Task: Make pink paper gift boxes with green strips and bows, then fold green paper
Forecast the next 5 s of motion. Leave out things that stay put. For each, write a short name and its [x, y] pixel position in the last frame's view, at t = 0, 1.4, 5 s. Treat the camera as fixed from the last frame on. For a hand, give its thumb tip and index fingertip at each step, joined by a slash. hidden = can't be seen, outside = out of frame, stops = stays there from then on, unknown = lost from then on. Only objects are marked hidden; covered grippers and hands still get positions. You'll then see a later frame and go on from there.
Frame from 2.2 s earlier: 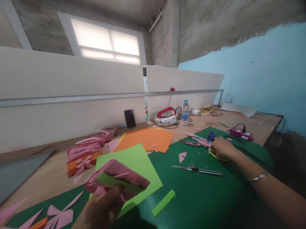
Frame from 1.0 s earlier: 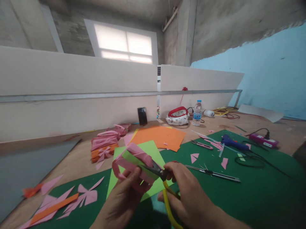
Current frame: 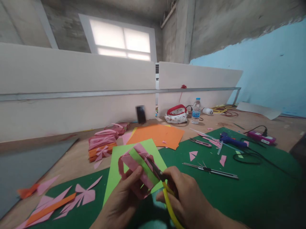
pink paper gift box with green strip: [139, 167] [146, 173] [146, 188]
yellow-handled scissors: [164, 183] [167, 187] [195, 149]
left hand: [145, 168]/[143, 159] [151, 174]/[150, 166] [151, 169]/[158, 176]

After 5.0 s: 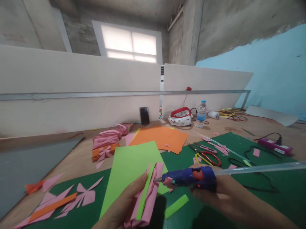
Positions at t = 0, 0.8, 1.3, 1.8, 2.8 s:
pink paper gift box with green strip: [146, 195] [151, 197] [151, 197] [154, 190] [157, 199]
blue hot glue gun: hidden [190, 186] [192, 188] [181, 161] [176, 169]
left hand: [152, 175]/[159, 183] [157, 179]/[159, 169] [157, 183]/[156, 166] [160, 184]/[155, 166] [164, 192]/[159, 168]

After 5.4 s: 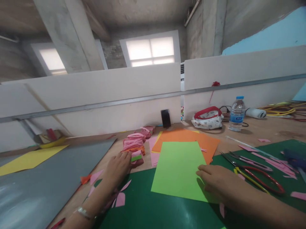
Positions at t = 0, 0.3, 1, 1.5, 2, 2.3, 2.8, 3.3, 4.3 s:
pink paper gift box with green strip: [136, 157] [138, 156] [151, 154] [154, 163] [156, 165] [157, 161] [157, 157] [153, 160] [133, 155]
left hand: [134, 163]/[133, 156] [139, 160]/[136, 152] [152, 168]/[152, 149] [160, 174]/[158, 161] [158, 172]/[159, 159] [154, 170]/[158, 157] [146, 165]/[154, 154] [150, 164]/[148, 155] [130, 155]/[129, 151]
right hand: [204, 187]/[198, 181] [205, 181]/[199, 184] [155, 169]/[149, 146] [154, 178]/[151, 155] [155, 170]/[156, 161] [160, 169]/[158, 154] [164, 161]/[161, 151] [168, 161]/[158, 153] [172, 166]/[158, 156]

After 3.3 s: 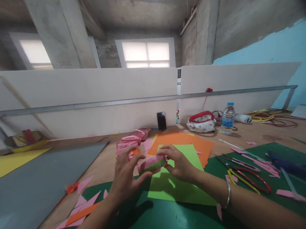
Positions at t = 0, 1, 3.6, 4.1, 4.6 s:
pink paper gift box with green strip: [152, 164] [128, 159] [129, 164] stops
left hand: [148, 168]/[145, 159] [125, 159]/[123, 155] unknown

